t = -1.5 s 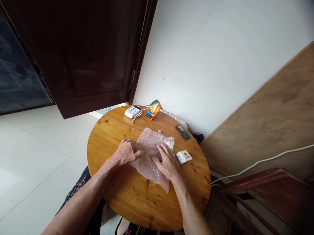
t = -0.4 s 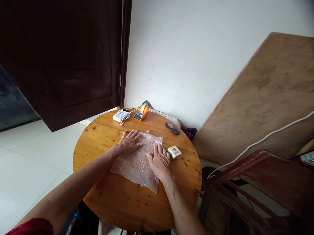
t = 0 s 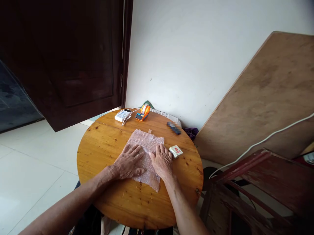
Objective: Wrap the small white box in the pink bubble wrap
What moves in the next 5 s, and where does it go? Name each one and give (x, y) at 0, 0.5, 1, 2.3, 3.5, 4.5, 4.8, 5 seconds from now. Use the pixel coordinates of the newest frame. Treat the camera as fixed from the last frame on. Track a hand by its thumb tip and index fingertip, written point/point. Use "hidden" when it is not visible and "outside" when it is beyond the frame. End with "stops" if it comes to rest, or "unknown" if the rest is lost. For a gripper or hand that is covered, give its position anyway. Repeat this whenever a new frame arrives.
pink bubble wrap sheet: (144, 159) (144, 159) (144, 159) (144, 159) (145, 146) (146, 152) stops
small white box with red logo: (176, 151) (176, 151) (174, 150) (142, 151) hidden (142, 157) stops
left hand: (145, 172)/(145, 153) (144, 176)/(145, 153) (144, 177)/(146, 154) (132, 162)/(137, 143) (141, 148)/(138, 146) (139, 151)/(139, 152) stops
right hand: (151, 151)/(157, 145) (158, 151)/(158, 146) (174, 152)/(179, 147) (146, 156)/(146, 143) (148, 150)/(148, 146) (148, 154)/(150, 156) (151, 153)/(150, 153) (149, 153)/(144, 152)

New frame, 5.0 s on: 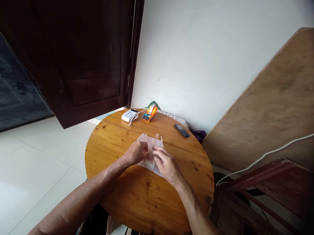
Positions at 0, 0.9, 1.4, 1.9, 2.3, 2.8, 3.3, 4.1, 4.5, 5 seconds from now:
pink bubble wrap sheet: (151, 154) (147, 151) (146, 150) (153, 148) (158, 154) (158, 156) (154, 154) stops
left hand: (147, 153)/(147, 154) (135, 151)/(132, 148) (136, 153)/(134, 151) (146, 156)/(148, 158) (149, 159)/(148, 161) (150, 159)/(149, 159) (152, 158)/(150, 158) (153, 162)/(151, 149) (150, 163)/(152, 147) (149, 163)/(153, 145)
right hand: (157, 157)/(152, 155) (148, 162)/(145, 156) (146, 161)/(144, 160) (147, 160)/(145, 151) (161, 162)/(162, 150) (165, 162)/(175, 155) (156, 156)/(161, 146) (155, 164)/(154, 148) (160, 154)/(160, 142) (159, 155)/(159, 141)

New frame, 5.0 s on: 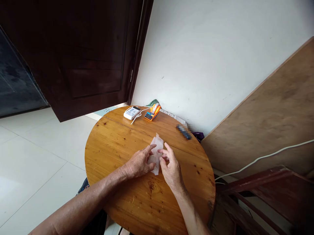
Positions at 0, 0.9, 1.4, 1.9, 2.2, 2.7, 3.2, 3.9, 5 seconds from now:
pink bubble wrap sheet: (156, 155) (157, 151) (156, 150) (158, 152) (158, 155) (155, 167) (153, 167) (153, 160) (152, 159)
small white box with red logo: hidden hidden hidden hidden hidden hidden (153, 168) (152, 163) (152, 161)
left hand: (152, 164)/(156, 146) (153, 165)/(159, 162) (152, 163)/(159, 158) (151, 163)/(157, 158) (152, 163)/(152, 154) (151, 166)/(156, 157) (152, 166)/(154, 161) (152, 161)/(149, 149) (156, 162)/(151, 141)
right hand: (162, 157)/(164, 142) (156, 146)/(158, 139) (156, 145)/(156, 146) (157, 146)/(157, 146) (157, 151)/(157, 149) (158, 173)/(153, 166) (158, 170)/(153, 161) (157, 156)/(156, 147) (156, 147)/(156, 143)

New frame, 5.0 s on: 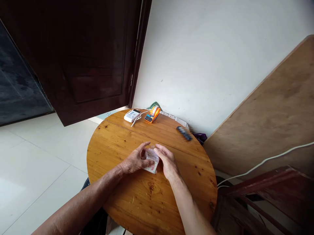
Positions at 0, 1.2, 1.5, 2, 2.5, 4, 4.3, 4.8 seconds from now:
left hand: (155, 163)/(150, 143) (154, 161)/(150, 149) (153, 158)/(148, 142) (150, 153)/(148, 145) (147, 163)/(151, 156) (152, 162)/(150, 153) (149, 162)/(150, 153) (149, 161)/(150, 153)
right hand: (154, 149)/(155, 145) (155, 147)/(154, 149) (153, 151)/(151, 154) (154, 148)/(152, 152) (154, 148)/(152, 151) (155, 149)/(153, 151) (155, 151)/(151, 152) (155, 154)/(151, 155)

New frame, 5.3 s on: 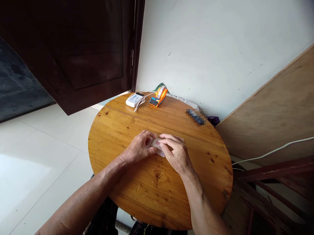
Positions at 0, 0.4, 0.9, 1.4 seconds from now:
left hand: (156, 148)/(156, 140) (156, 148)/(155, 138) (157, 148)/(156, 139) (145, 142)/(149, 136)
right hand: (163, 142)/(157, 143) (163, 144)/(157, 143) (167, 142)/(162, 143) (175, 139)/(171, 138)

